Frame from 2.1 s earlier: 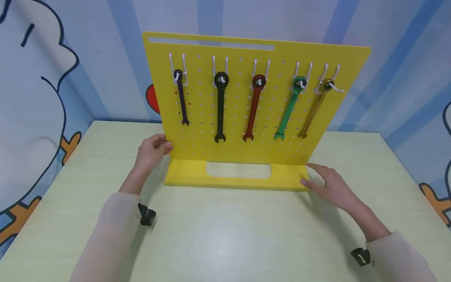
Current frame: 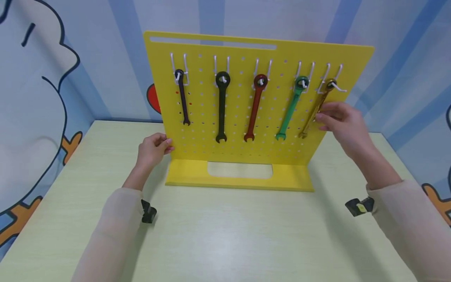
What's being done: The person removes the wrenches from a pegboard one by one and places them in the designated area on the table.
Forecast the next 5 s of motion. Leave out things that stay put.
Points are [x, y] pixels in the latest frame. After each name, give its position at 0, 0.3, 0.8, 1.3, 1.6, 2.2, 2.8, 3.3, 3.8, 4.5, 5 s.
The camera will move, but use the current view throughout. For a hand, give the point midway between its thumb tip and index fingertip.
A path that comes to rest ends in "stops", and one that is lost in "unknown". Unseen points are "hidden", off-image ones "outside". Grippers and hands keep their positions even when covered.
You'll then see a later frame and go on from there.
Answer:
gold wrench: [317, 110] [318, 112] [319, 114] [321, 117] [323, 118] [330, 124] [335, 128] [334, 135] [315, 159] [288, 178] [271, 186]
right hand: [310, 114] [309, 115] [309, 117] [312, 118] [313, 120] [320, 125] [324, 129] [323, 136] [307, 156] [283, 173] [266, 180]

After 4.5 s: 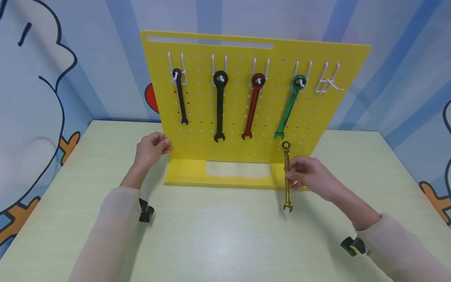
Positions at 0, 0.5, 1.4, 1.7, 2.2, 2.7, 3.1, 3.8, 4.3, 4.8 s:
gold wrench: [287, 177] [270, 185] [238, 206] [230, 208] [213, 211] [194, 220] [188, 220] stops
right hand: [281, 172] [265, 180] [235, 198] [227, 200] [213, 202] [196, 210] [191, 210] [192, 210] [197, 206] [205, 202]

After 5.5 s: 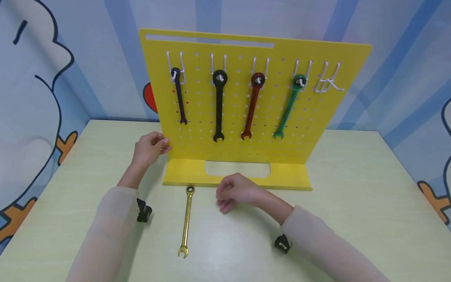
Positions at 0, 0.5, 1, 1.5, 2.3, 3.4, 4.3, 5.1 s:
green wrench: [289, 107] [289, 107] [289, 107] [289, 107] [289, 107] [289, 109] [292, 114] [294, 117]
right hand: [218, 192] [228, 177] [247, 155] [264, 140] [284, 123] [284, 116] [286, 119] [288, 121]

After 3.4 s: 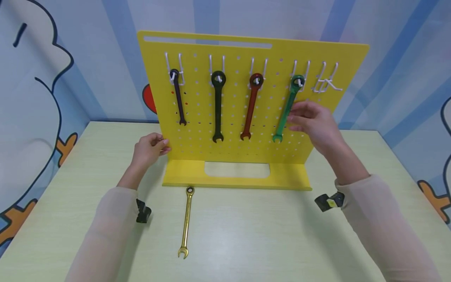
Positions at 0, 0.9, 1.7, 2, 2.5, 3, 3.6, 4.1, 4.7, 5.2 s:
green wrench: [288, 110] [291, 114] [293, 117] [294, 120] [295, 121] [295, 122] [289, 128] [276, 145] [256, 170] [240, 187]
right hand: [283, 116] [285, 120] [287, 122] [288, 124] [287, 126] [288, 127] [282, 133] [271, 146] [252, 165] [238, 181]

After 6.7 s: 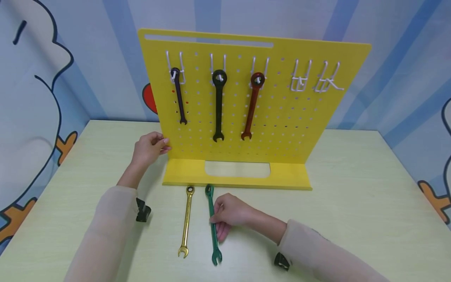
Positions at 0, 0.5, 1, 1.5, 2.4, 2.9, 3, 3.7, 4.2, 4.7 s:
red wrench: [252, 106] [252, 106] [252, 106] [252, 106] [252, 106] [252, 106] [252, 106] [252, 106] [254, 112] [255, 116]
right hand: [213, 214] [210, 214] [212, 212] [216, 201] [246, 145] [257, 126] [257, 123] [253, 114] [252, 114] [252, 117]

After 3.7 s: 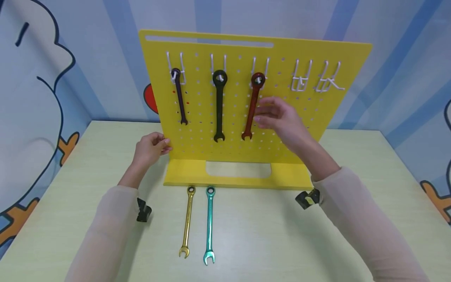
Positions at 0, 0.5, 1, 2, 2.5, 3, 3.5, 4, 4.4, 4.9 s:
red wrench: [253, 107] [254, 112] [255, 116] [258, 119] [259, 131] [250, 161] [240, 191] [233, 210] [230, 220] [230, 228]
right hand: [254, 114] [253, 114] [252, 118] [255, 121] [255, 133] [247, 157] [238, 181] [230, 198] [229, 206] [229, 212]

